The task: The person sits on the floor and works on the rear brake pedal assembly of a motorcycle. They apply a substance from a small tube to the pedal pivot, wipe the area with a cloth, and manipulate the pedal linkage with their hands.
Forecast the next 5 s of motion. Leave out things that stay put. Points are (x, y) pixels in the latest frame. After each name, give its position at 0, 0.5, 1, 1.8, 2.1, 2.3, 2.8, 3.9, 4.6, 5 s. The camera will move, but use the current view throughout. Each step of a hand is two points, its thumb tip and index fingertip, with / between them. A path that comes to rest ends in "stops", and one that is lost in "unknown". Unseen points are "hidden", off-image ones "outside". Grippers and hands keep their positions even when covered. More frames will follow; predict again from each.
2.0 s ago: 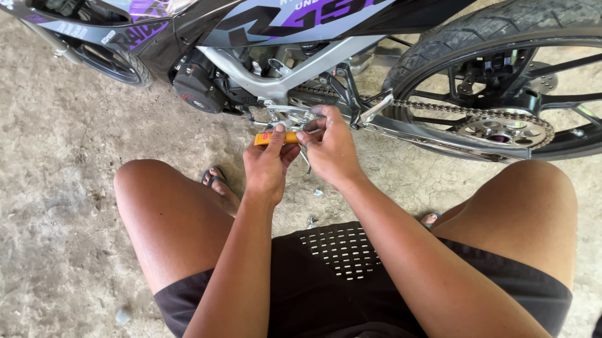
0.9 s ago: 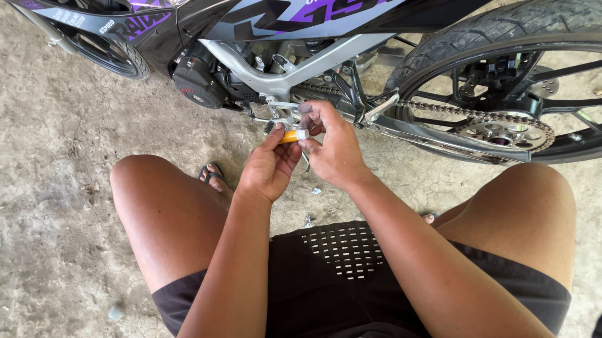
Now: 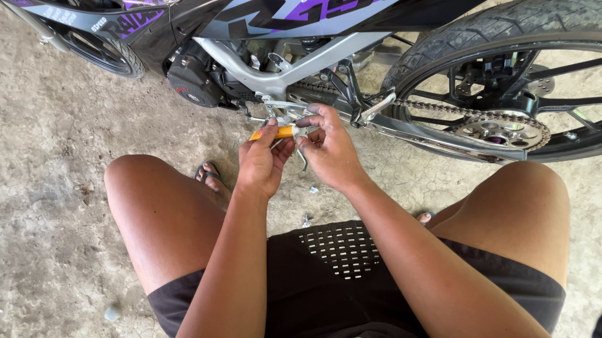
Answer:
small yellow tube with white cap: (274, 133) (262, 127) (261, 127) (262, 128) (262, 128) (262, 128) (262, 128) (273, 129) (271, 129) (276, 127)
left hand: (271, 121)/(278, 127) (259, 118)/(262, 121) (261, 117)/(262, 120) (262, 118)/(261, 121) (263, 118)/(262, 121) (263, 119)/(262, 121) (263, 119)/(261, 121) (269, 119)/(272, 121) stops
right hand: (299, 140)/(309, 109) (293, 142)/(304, 109) (292, 141)/(303, 110) (292, 142)/(303, 111) (292, 142)/(303, 112) (292, 142)/(303, 112) (292, 142)/(303, 112) (296, 137)/(311, 92) (298, 134)/(309, 89) (300, 130)/(323, 80)

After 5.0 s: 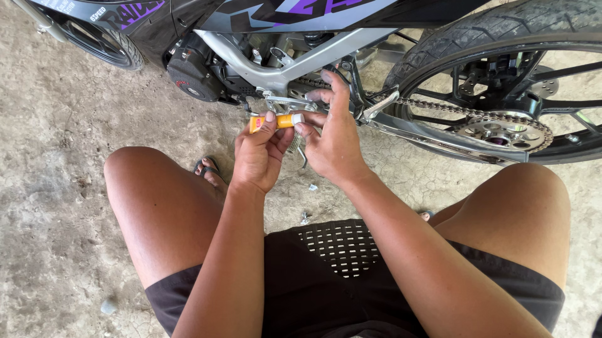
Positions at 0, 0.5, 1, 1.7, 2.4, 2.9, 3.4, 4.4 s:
small yellow tube with white cap: (277, 121) (279, 126) (288, 134) (295, 137) (303, 147) (299, 146) (290, 137) (324, 96)
left hand: (268, 114)/(272, 115) (279, 122)/(274, 118) (289, 124)/(286, 127) (295, 148)/(291, 124) (302, 153)/(305, 151) (300, 157)/(293, 152) (290, 149)/(286, 136) (320, 96)/(312, 91)
right hand: (302, 125)/(326, 74) (312, 128)/(339, 80) (321, 132)/(344, 84) (323, 134)/(338, 84) (325, 128)/(342, 103) (313, 124)/(332, 92) (331, 123)/(342, 111) (376, 139)/(378, 124)

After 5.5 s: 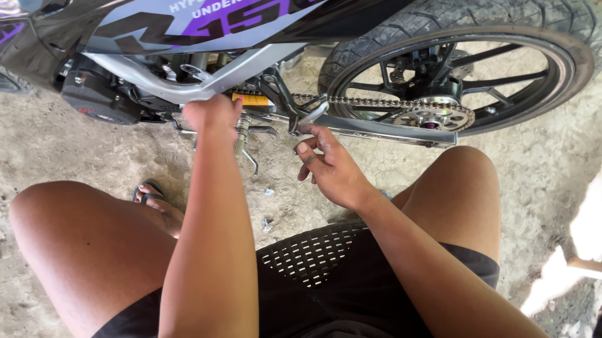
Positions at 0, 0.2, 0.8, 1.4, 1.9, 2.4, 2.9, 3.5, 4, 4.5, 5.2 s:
left hand: (222, 100)/(209, 94) (181, 137)/(183, 137) (212, 171)/(220, 165) (230, 161)/(241, 150) (234, 155)/(245, 146) (237, 155)/(247, 143) (238, 154)/(248, 141) (236, 155)/(247, 145) (233, 160)/(243, 149) (239, 154)/(250, 146) (237, 153)/(245, 143)
right hand: (299, 148)/(298, 131) (276, 148)/(274, 128) (236, 137)/(217, 135) (239, 133)/(223, 133) (238, 130)/(223, 129) (232, 131)/(225, 131) (227, 132)/(221, 132) (227, 131)/(231, 128) (223, 137)/(223, 135) (240, 134)/(226, 132) (240, 147)/(235, 124)

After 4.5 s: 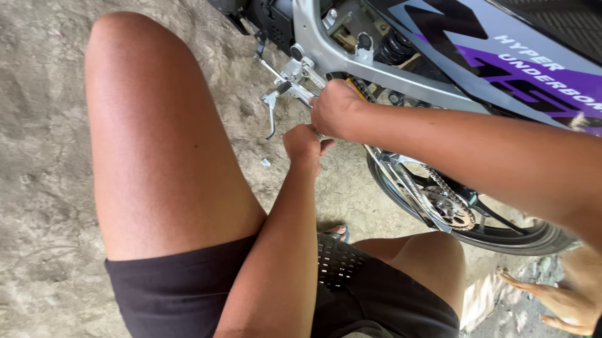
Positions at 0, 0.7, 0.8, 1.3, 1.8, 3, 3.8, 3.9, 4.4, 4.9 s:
right hand: (339, 123)/(318, 104) (345, 141)/(354, 118) (338, 147)/(348, 116) (351, 139)/(331, 125) (366, 133)/(343, 111) (346, 120)/(333, 111) (332, 113)/(327, 105) (327, 111)/(324, 102) (322, 106)/(319, 99) (320, 106)/(319, 97)

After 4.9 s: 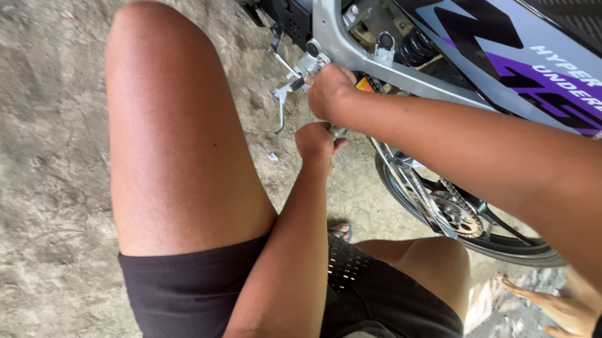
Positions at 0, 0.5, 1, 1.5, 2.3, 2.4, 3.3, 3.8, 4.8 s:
right hand: (333, 108)/(332, 98) (337, 113)/(340, 108) (334, 109)/(325, 97) (342, 129)/(335, 112) (351, 137)/(345, 121) (354, 138)/(348, 124) (359, 140)/(355, 120) (351, 144)/(358, 124) (353, 143)/(348, 119)

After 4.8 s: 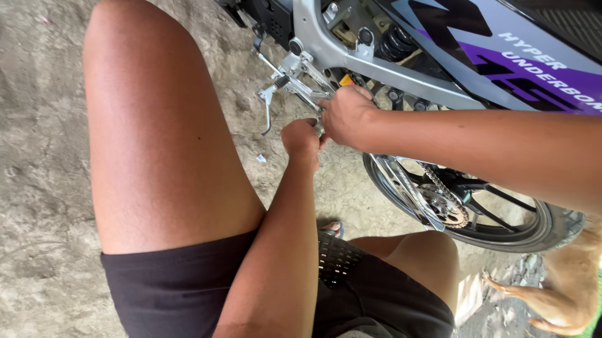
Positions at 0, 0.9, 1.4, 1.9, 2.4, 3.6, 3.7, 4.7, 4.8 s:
left hand: (307, 122)/(318, 121) (307, 121)/(317, 124) (308, 123)/(318, 127) (304, 127)/(315, 124) (301, 132)/(310, 127) (290, 126)/(301, 123) (291, 126)/(301, 123) (366, 104)/(365, 100) (408, 115)/(407, 103)
right hand: (340, 136)/(334, 112) (329, 136)/(329, 111) (335, 116)/(318, 98) (357, 131)/(345, 115) (355, 134)/(342, 114) (361, 141)/(339, 110) (355, 134)/(336, 101) (438, 161)/(439, 138) (460, 165)/(463, 141)

